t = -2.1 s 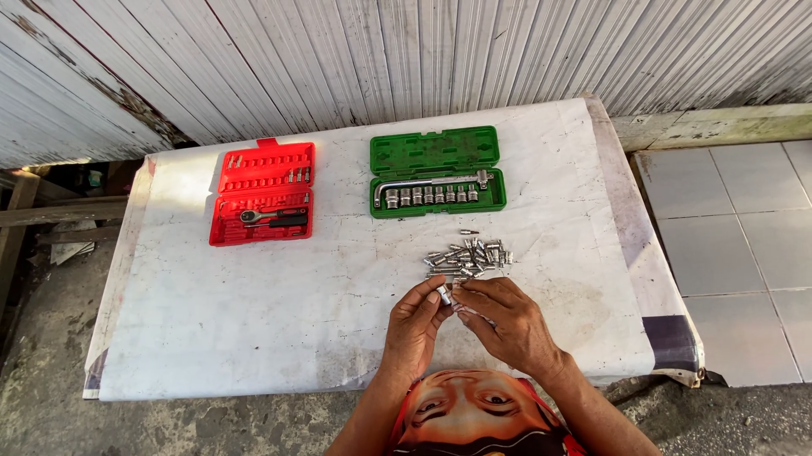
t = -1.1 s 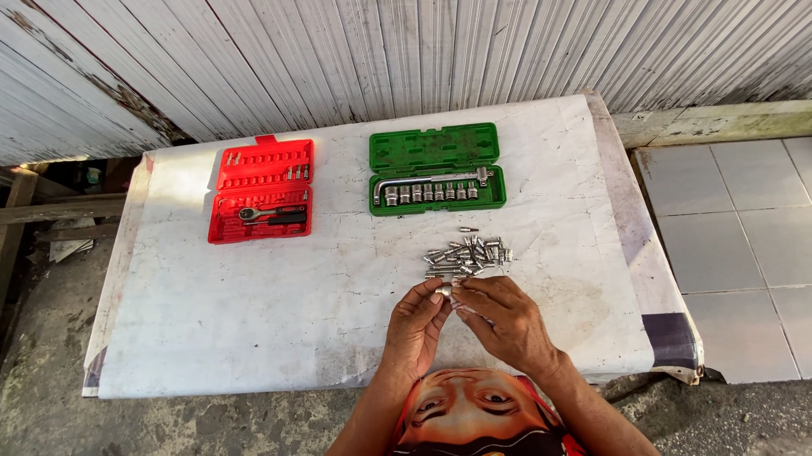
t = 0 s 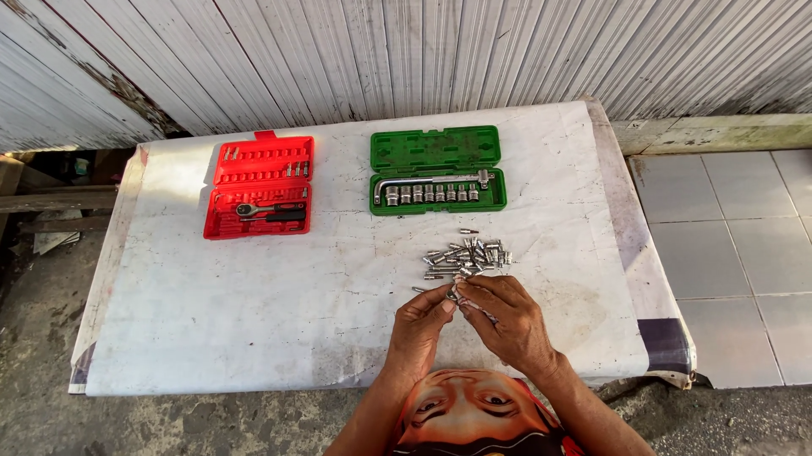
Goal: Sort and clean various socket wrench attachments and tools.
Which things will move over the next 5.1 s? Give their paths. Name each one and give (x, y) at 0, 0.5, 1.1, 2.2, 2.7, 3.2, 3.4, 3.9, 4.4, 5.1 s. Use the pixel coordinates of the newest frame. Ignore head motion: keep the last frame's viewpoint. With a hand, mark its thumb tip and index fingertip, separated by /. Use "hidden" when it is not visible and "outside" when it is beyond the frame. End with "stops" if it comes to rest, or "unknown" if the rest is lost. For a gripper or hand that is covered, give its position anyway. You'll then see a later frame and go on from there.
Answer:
short chrome socket: (452, 295) (446, 292) (443, 292) (445, 292) (447, 295) (447, 294) (451, 297) (445, 296) (435, 300) (398, 302)
red and white checkered cloth: (471, 305) (468, 305) (468, 305) (465, 306) (468, 305) (469, 309) (473, 309) (463, 313) (451, 312) (405, 311)
left hand: (449, 305)/(454, 288) (442, 300)/(450, 286) (443, 301)/(443, 281) (443, 300)/(442, 277) (445, 304)/(446, 286) (435, 299)/(439, 288) (444, 308)/(445, 296) (440, 306)/(447, 291) (429, 308)/(438, 295) (404, 314)/(409, 299)
right hand: (464, 308)/(459, 283) (464, 309)/(460, 286) (464, 310)/(461, 288) (463, 312)/(457, 291) (461, 310)/(460, 283) (461, 312)/(460, 285) (466, 308)/(464, 284) (455, 317)/(454, 294) (444, 312)/(443, 291) (400, 315)/(402, 294)

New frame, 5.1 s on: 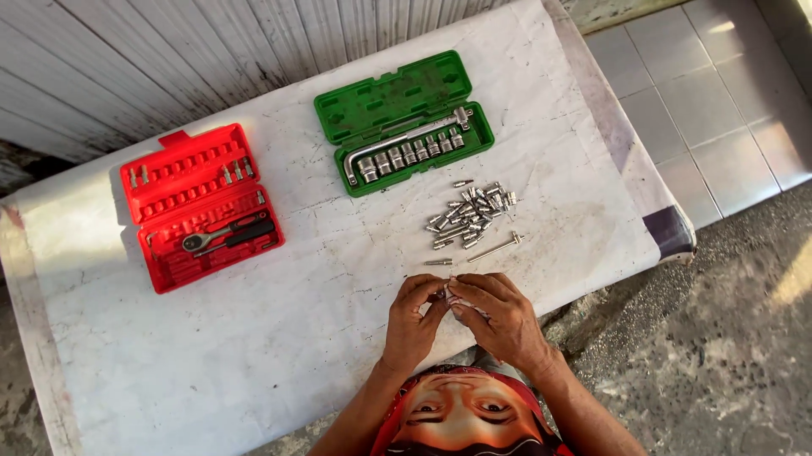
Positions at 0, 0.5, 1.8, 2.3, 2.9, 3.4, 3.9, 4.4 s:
short chrome socket: (443, 293) (435, 285) (515, 257) (507, 253) (508, 245) (508, 259) (497, 274) (470, 268)
red and white checkered cloth: (462, 303) (461, 297) (562, 259) (562, 265) (571, 261) (560, 261) (532, 272) (515, 258)
left hand: (447, 300)/(447, 282) (431, 293)/(431, 271) (515, 268)/(504, 243) (506, 261)/(494, 244) (506, 258)/(498, 245) (505, 271)/(501, 258) (486, 286)/(478, 280) (472, 276)/(460, 264)
right hand: (457, 308)/(452, 286) (455, 302)/(451, 276) (555, 262)/(549, 241) (553, 271)/(547, 249) (563, 267)/(561, 244) (554, 268)/(548, 244) (525, 278)/(517, 258) (509, 264)/(499, 245)

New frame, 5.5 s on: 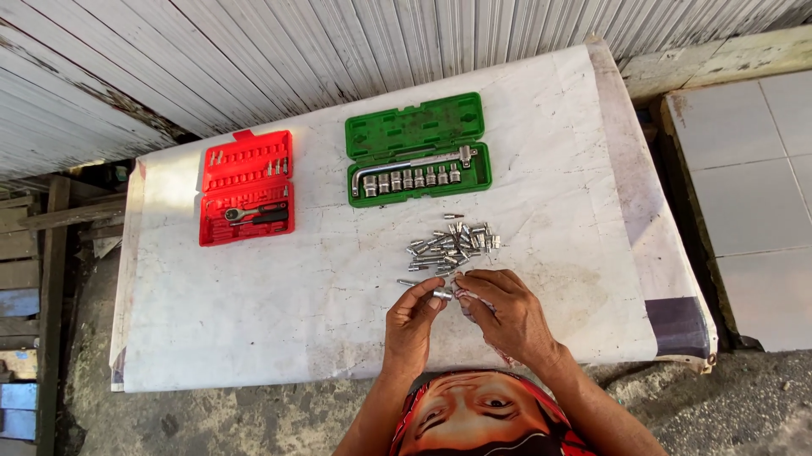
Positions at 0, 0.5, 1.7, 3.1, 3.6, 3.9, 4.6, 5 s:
red and white checkered cloth: (471, 301) (470, 312) (454, 314) (464, 313) (469, 306) (474, 293) (506, 258) (525, 274)
right hand: (466, 301)/(461, 279) (459, 310)/(454, 283) (446, 318)/(439, 292) (455, 317)/(451, 296) (461, 309)/(456, 287) (470, 298)/(468, 278) (495, 270)/(506, 243) (454, 287)/(451, 272)

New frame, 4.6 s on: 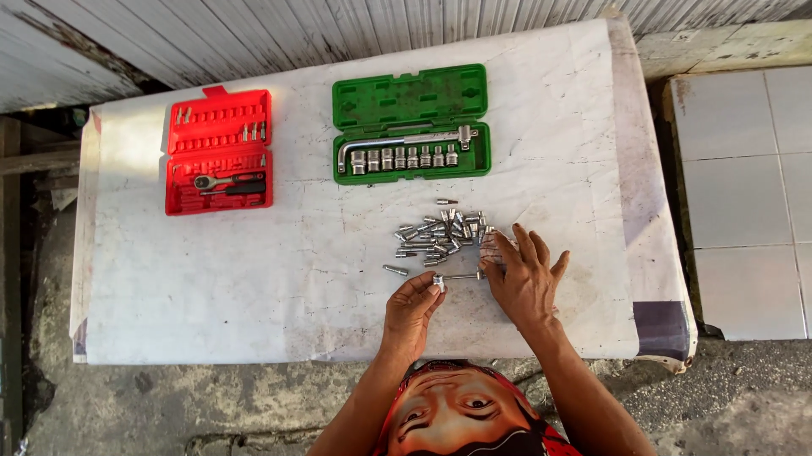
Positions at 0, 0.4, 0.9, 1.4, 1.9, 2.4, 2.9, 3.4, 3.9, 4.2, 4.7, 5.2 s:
short chrome socket: (439, 282) (423, 272) (358, 271) (247, 248) (178, 205) (181, 171) (194, 167) (199, 165) (200, 165) (193, 172) stops
red and white checkered cloth: (497, 253) (516, 275) stops
left hand: (434, 290)/(434, 278) (420, 281)/(422, 271) (376, 278)/(380, 265) (289, 262)/(291, 245) (234, 223)/(233, 206) (228, 190)/(222, 172) (235, 186)/(231, 172) (241, 187)/(236, 171) (241, 191)/(233, 174) (229, 192)/(223, 177) (247, 211)/(248, 194) (320, 249)/(321, 230)
right hand: (485, 265)/(500, 238) (441, 282)/(439, 266) (395, 283)/(392, 266) (308, 263)/(309, 249) (249, 226)/(253, 206) (254, 194)/(249, 173) (258, 191)/(261, 175) (258, 192)/(261, 174) (254, 189)/(255, 174) (255, 190)/(257, 174) (271, 206)/(268, 194) (342, 243)/(339, 227)

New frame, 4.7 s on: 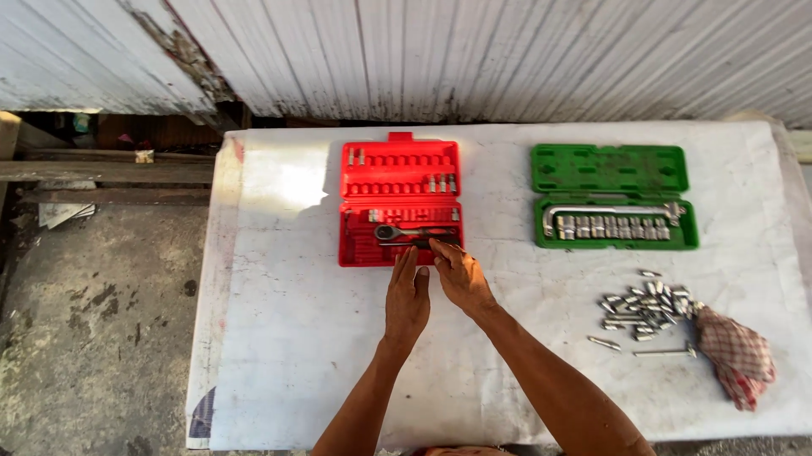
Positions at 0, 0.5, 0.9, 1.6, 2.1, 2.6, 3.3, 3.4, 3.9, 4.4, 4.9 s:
red and white checkered cloth: (735, 355) (735, 355) (735, 355) (756, 368) (716, 364) (712, 372) outside outside outside outside outside
small chrome socket: hidden hidden hidden hidden hidden (631, 319) (696, 353) (722, 362) (748, 377) (738, 368) (710, 359)
left hand: (423, 269)/(414, 249) (519, 317)/(506, 294) (598, 345)/(587, 323) (603, 306)/(625, 293) (598, 308)/(607, 305) (626, 323)/(629, 308) (707, 365)/(688, 323) (730, 376)/(704, 325) (761, 393)/(723, 333) (750, 382)/(708, 320) (719, 377)/(669, 311)
right hand: (437, 262)/(431, 249) (527, 309)/(522, 291) (623, 337)/(618, 316) (687, 353)/(699, 314) (681, 351)/(689, 319) (698, 367)/(703, 335) outside outside outside outside (790, 415)/(798, 386)

